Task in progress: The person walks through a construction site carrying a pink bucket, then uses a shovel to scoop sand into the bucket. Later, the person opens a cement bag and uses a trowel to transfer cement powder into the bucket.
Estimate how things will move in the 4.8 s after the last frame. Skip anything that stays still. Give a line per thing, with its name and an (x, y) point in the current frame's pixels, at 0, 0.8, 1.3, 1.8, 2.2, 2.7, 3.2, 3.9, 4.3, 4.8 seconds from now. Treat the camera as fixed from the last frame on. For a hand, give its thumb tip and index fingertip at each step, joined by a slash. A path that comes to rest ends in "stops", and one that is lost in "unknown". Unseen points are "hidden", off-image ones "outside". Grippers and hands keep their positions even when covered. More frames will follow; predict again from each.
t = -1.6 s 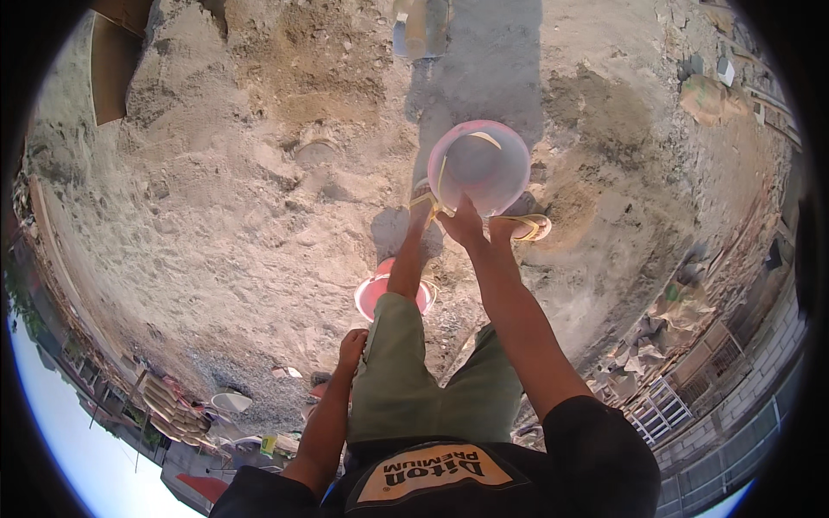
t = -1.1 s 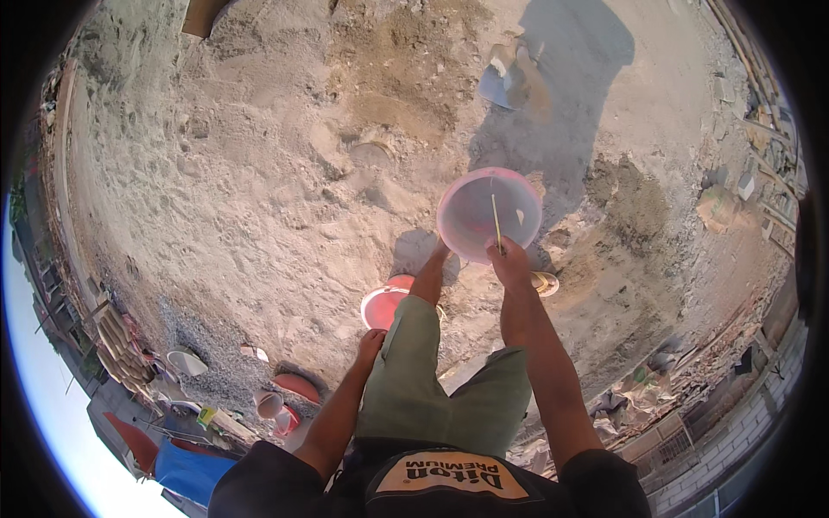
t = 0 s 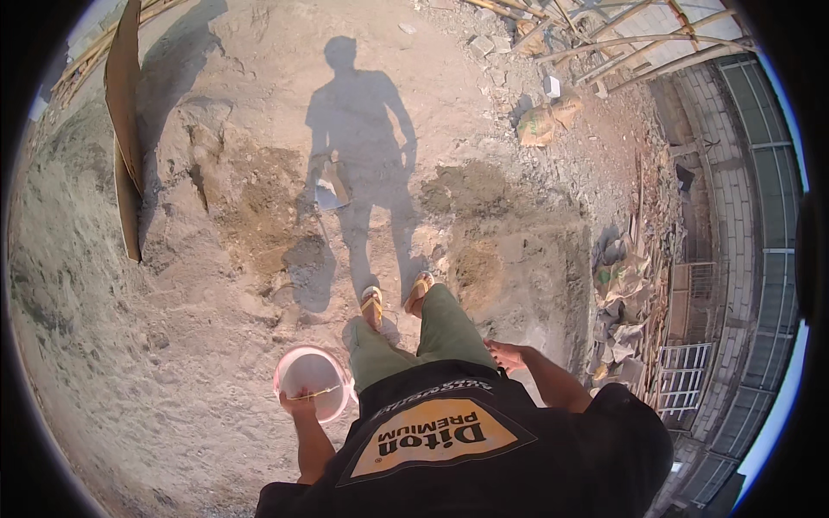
pink bucket with yellow handle: (312, 385) (266, 379) (316, 442) (318, 444) (279, 464) (236, 487) outside outside outside outside
left hand: (284, 387)/(296, 385) (269, 433)/(273, 424) (322, 454)/(329, 447) (329, 469)/(335, 462) (301, 478)/(305, 469) (247, 501)/(257, 495) outside outside outside outside
right hand: (487, 341)/(490, 354) (359, 204)/(373, 206) (251, 238)/(261, 234) (193, 334)/(194, 330) (159, 360)/(162, 354) (134, 459)/(136, 455) (122, 456)/(124, 452) (111, 482)/(111, 478) (108, 484)/(109, 480) (99, 482)/(100, 479)

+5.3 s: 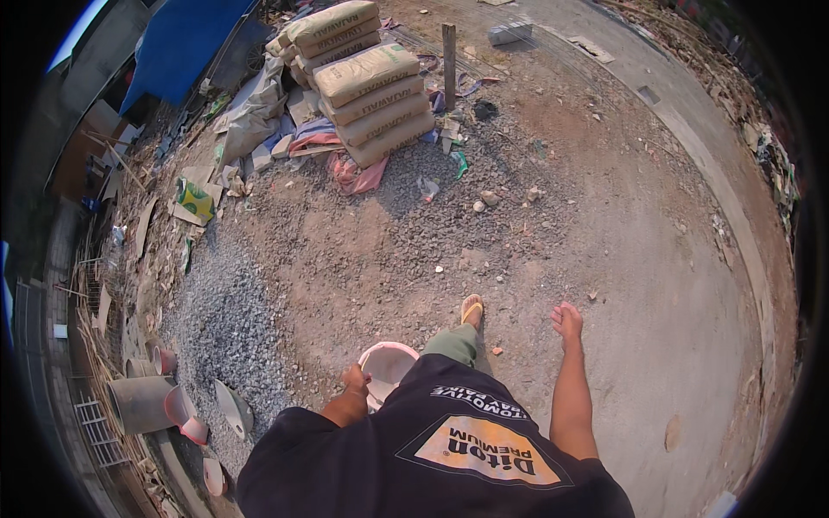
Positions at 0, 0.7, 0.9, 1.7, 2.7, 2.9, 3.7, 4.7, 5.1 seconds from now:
pink bucket with yellow handle: (389, 372) (401, 240) (433, 201) (440, 204) (485, 167) (513, 175) (484, 195) (435, 247) (374, 263)
left hand: (356, 365)/(358, 367) (392, 236)/(392, 243) (416, 189)/(415, 196) (420, 156)/(421, 167) (475, 123)/(483, 135) (499, 132)/(509, 146) (477, 163)/(479, 162) (417, 228)/(423, 231) (332, 250)/(344, 252)
right hand: (562, 310)/(560, 307) (580, 264)/(575, 279) (599, 166)/(600, 176) (557, 127)/(558, 140) (499, 70)/(504, 79) (501, 71)/(510, 84) (461, 81)/(466, 86) (356, 121)/(364, 118) (362, 126)/(377, 125)

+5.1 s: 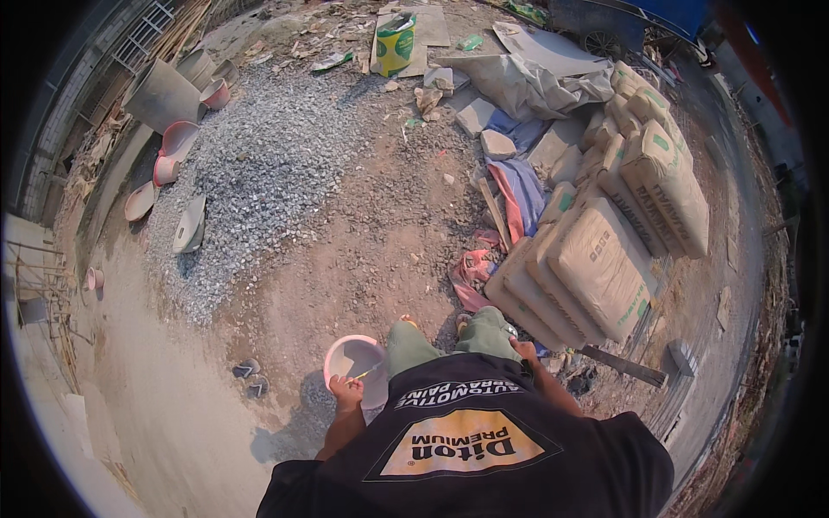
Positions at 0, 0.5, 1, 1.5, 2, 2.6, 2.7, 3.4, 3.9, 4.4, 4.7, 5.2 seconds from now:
pink bucket with yellow handle: (356, 370) (320, 276) (369, 254) (404, 292) stops
brown Rajawali cement bag: (600, 268) (600, 268) (600, 268) (600, 268) (600, 268) (590, 272) (595, 274) (592, 269) (584, 273) (571, 274) (558, 274) (582, 285)
left hand: (331, 376)/(339, 377) (303, 279)/(311, 284) (361, 229)/(366, 237) (390, 289)/(383, 290) (475, 323)/(455, 324) (548, 240)/(535, 240) (551, 240)/(539, 240) (551, 239)/(537, 239) (558, 212)/(543, 204) (597, 197)/(593, 208) (578, 195)/(576, 203) (532, 255)/(525, 251)
right hand: (503, 337)/(509, 348) (488, 361)/(493, 370) (507, 389)/(509, 399) (519, 399)/(514, 407) (602, 356)/(599, 362) (619, 340)/(604, 339) (620, 339)/(606, 337) (617, 335)/(605, 340) (564, 327)/(549, 333) (539, 267)/(521, 265) (519, 310)/(501, 305) (557, 350)/(544, 341)

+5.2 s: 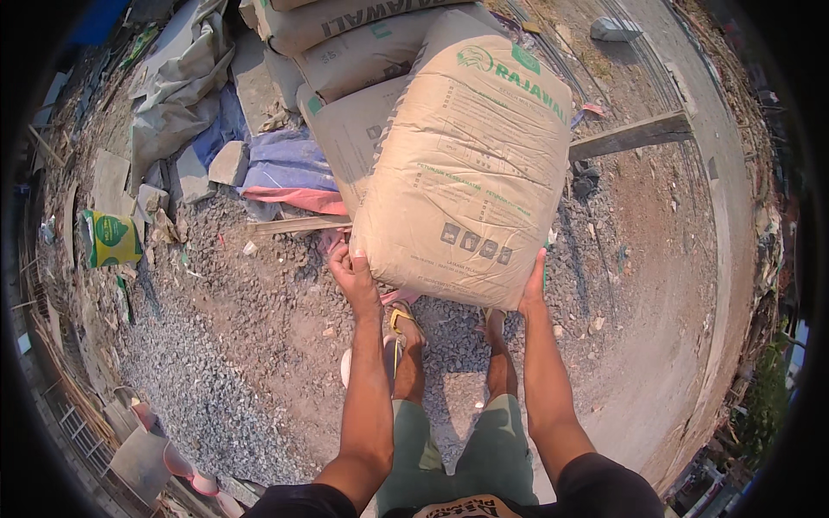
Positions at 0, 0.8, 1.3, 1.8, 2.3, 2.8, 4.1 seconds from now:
brown Rajawali cement bag: (466, 162) (480, 168) (514, 235) (522, 230) (521, 230) (520, 230) (513, 227)
left hand: (356, 252)/(349, 246) (418, 336)/(397, 335) (432, 276)/(435, 262) (459, 253)/(447, 275) (456, 258)/(450, 280) (457, 253)/(447, 278) (455, 262)/(453, 278)
right hand: (545, 251)/(517, 245) (569, 196)/(554, 201) (569, 203)/(549, 202) (566, 208)/(569, 230) (561, 207)/(561, 223) (556, 204)/(561, 229) (561, 209)/(563, 230)

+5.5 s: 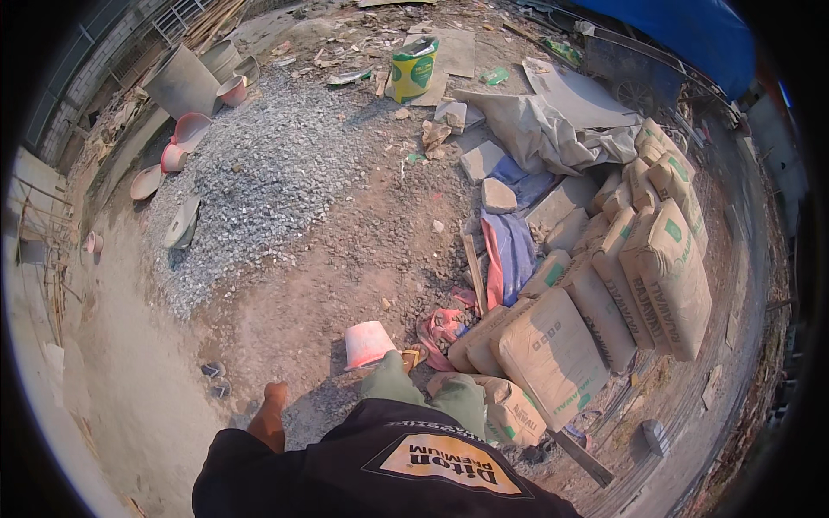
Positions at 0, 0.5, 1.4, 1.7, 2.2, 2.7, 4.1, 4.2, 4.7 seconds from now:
metal trowel with wooden handle: hidden (449, 112) (449, 112) (449, 112) (455, 119) (442, 96) (269, 141) (227, 199) (156, 261)
left hand: (289, 383)/(291, 392) (344, 352)/(353, 365) (361, 167)/(370, 179) (361, 129)/(368, 141) (370, 126)/(373, 138) (369, 122)/(371, 134) (352, 202)/(354, 198) (310, 242)/(313, 240) (358, 271)/(357, 265)
right hand: (480, 423)/(474, 428) (487, 352)/(489, 360) (466, 182)/(468, 192) (459, 125)/(458, 131) (440, 106)/(442, 115) (434, 82)/(435, 83) (285, 137)/(289, 134) (242, 181)/(246, 177) (212, 309)/(211, 303)

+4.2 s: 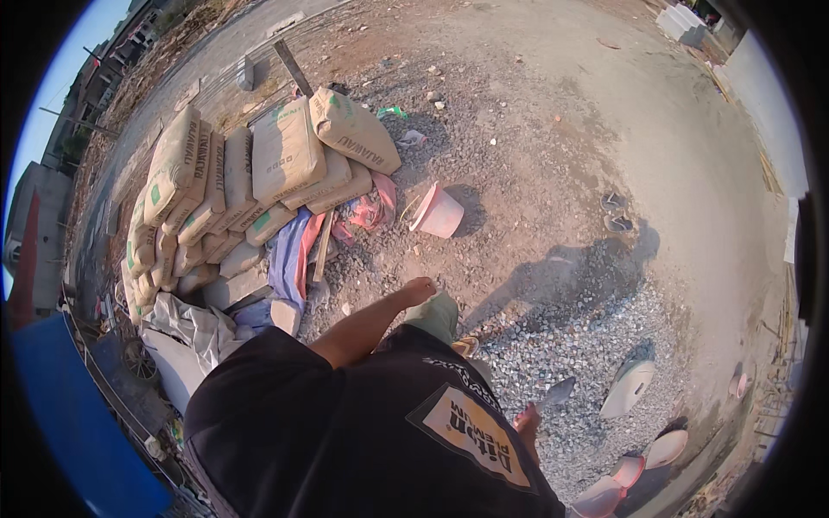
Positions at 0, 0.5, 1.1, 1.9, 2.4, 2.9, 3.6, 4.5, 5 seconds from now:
brown Rajawali cement bag: (354, 129) (354, 129) (354, 129) (354, 129) (354, 129) (354, 129) (342, 146) stops
metal trowel with wooden handle: (553, 398) (643, 318) (551, 128) (353, 134) (345, 138) (346, 130) (352, 113) (340, 118) (343, 117)
left hand: (435, 299)/(434, 304) (400, 267)/(402, 276) (419, 182)/(422, 187) (423, 166)/(428, 166) (376, 149)/(374, 154) (328, 128)/(314, 137) (316, 137)/(305, 141) (311, 136)/(305, 141) (312, 131)/(313, 135)
right hand: (524, 409)/(519, 414) (574, 257)/(575, 264) (555, 139)/(565, 145) (364, 113)/(375, 113) (343, 121)/(355, 120) (344, 110)/(356, 108) (349, 86)/(358, 85) (340, 94)/(351, 92) (344, 91)/(354, 90)

